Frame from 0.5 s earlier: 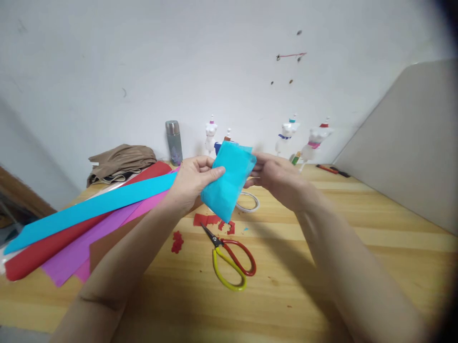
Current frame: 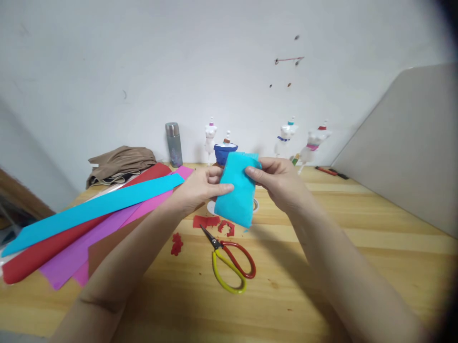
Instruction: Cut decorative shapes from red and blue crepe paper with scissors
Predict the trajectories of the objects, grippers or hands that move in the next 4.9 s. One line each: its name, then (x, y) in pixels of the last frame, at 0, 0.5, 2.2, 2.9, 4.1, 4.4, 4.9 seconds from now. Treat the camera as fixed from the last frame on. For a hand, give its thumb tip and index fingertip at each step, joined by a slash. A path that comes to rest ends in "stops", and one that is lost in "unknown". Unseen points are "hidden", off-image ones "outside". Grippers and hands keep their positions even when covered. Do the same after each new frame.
small light blue crepe paper piece: (238, 189) (243, 196) (248, 183) (248, 170) (250, 164) (235, 180) (233, 189)
left hand: (243, 190)/(238, 182) (250, 195)/(241, 192) unknown
right hand: (238, 169)/(247, 179) (239, 168)/(259, 178) (256, 151)/(267, 167) (252, 156)/(260, 161) (257, 151)/(265, 160) (239, 165)/(246, 170) (242, 164)/(249, 172)

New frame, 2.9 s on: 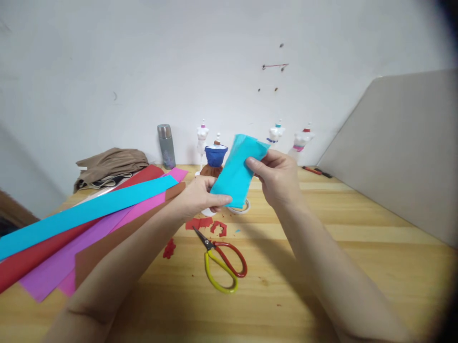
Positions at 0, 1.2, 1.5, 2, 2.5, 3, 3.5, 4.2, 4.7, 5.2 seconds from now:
small light blue crepe paper piece: (238, 171) (239, 166) (225, 182) (224, 190) (225, 191) (230, 194) (244, 179) (247, 174) stops
left hand: (236, 200)/(223, 201) (237, 181)/(229, 184) (232, 178)/(222, 175) (226, 175)/(216, 181) (233, 180)/(226, 181) (244, 203)/(234, 201) (236, 212)/(223, 212) (243, 214)/(232, 218) (249, 209)/(243, 208) (248, 205)/(234, 213)
right hand: (241, 158)/(249, 163) (245, 154)/(253, 162) (228, 167)/(236, 172) (231, 166)/(239, 174) (229, 167)/(238, 176) (234, 164)/(242, 171) (256, 148)/(265, 157) (268, 141)/(273, 153) stops

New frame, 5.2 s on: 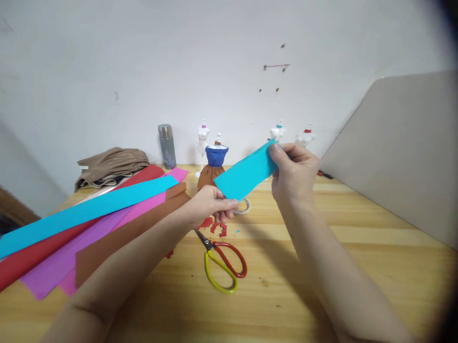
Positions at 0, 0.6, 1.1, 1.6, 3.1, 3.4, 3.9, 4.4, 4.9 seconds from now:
small light blue crepe paper piece: (246, 172) (249, 170) (250, 196) (236, 179) (225, 176) (228, 190) (226, 193) stops
left hand: (248, 206)/(233, 213) (226, 170)/(222, 190) (246, 188)/(264, 221) (239, 182)/(224, 186) (221, 174)/(219, 174) (217, 177)/(218, 172) (213, 182)/(217, 177) stops
right hand: (268, 142)/(274, 154) (270, 141)/(274, 153) (247, 161)/(253, 168) (262, 144)/(237, 153) (226, 176)/(228, 174) (229, 178)/(233, 176) (230, 179)/(232, 178) (232, 181)/(236, 178) (225, 174)/(219, 177)

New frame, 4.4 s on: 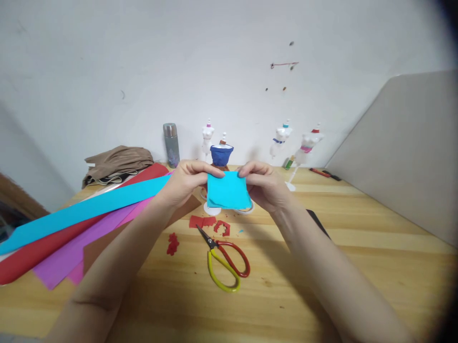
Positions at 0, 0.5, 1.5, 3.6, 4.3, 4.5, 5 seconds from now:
small light blue crepe paper piece: (228, 191) (227, 193) (228, 200) (230, 172) (229, 177) (230, 175) (227, 179)
left hand: (217, 180)/(221, 177) (218, 181)/(224, 179) (226, 183)/(219, 192) (235, 177)/(226, 187) (226, 162)/(223, 182) (228, 168)/(226, 186) (235, 184)/(224, 193)
right hand: (237, 180)/(241, 178) (230, 173)/(224, 176) (223, 181)/(232, 188) (228, 174)/(239, 178) (232, 171)/(242, 176) stops

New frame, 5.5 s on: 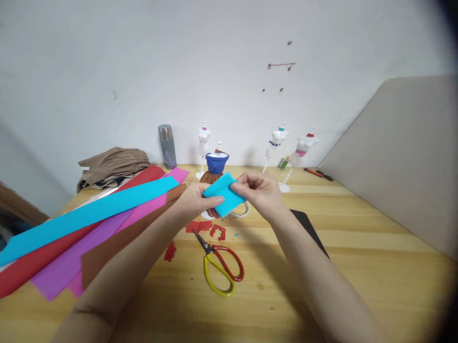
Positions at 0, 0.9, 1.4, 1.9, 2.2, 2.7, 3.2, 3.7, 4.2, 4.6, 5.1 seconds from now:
small light blue crepe paper piece: (224, 194) (218, 183) (217, 181) (218, 182) (216, 182) (215, 186) (218, 191) (218, 192) (219, 193) (218, 193) (223, 198)
red and yellow handled scissors: (218, 261) (217, 259) (220, 260) (254, 241) (282, 233) (267, 215) (261, 221) stops
left hand: (231, 202)/(219, 206) (219, 188)/(211, 196) (219, 186)/(211, 195) (220, 186)/(217, 191) (220, 184)/(214, 193) (217, 188)/(195, 204) (217, 192)/(200, 202) (217, 193)/(202, 203) (219, 193)/(204, 202) (221, 193)/(206, 202) (229, 198)/(205, 209)
right hand: (227, 184)/(238, 192) (219, 256)/(219, 257) (224, 267)/(218, 256) (255, 256)/(236, 227) (288, 256)/(253, 219) (257, 216)/(239, 208) (254, 222)/(232, 216) (252, 221)/(234, 218) (244, 219)/(236, 220) (244, 221)/(238, 222) (253, 221)/(240, 223)

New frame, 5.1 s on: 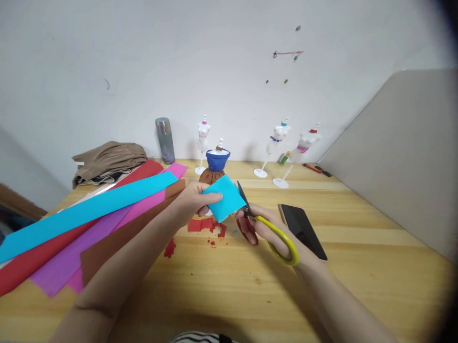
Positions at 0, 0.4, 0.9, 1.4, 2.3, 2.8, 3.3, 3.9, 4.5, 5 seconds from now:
small light blue crepe paper piece: (224, 198) (227, 201) (229, 201) (228, 201) (227, 202) (231, 211) (233, 212) (231, 212) (210, 183) (216, 184)
red and yellow handled scissors: (259, 222) (261, 221) (262, 222) (262, 221) (263, 222) (265, 225) (265, 225) (263, 224) (236, 265) (237, 276)
left hand: (230, 198)/(205, 208) (233, 200)/(209, 211) (233, 202)/(211, 212) (229, 201)/(209, 212) (231, 201)/(211, 211) (236, 210)/(211, 219) (239, 211)/(215, 221) (237, 211)/(216, 221) (216, 181)/(193, 199) (218, 181)/(203, 198)
right hand: (254, 222)/(240, 222) (256, 224)/(242, 224) (255, 225)/(246, 230) (249, 219)/(252, 230) (253, 223)/(242, 224) (259, 225)/(241, 229) (256, 226)/(243, 232) (246, 221)/(247, 231) (238, 269)/(230, 264) (238, 216)/(226, 205)

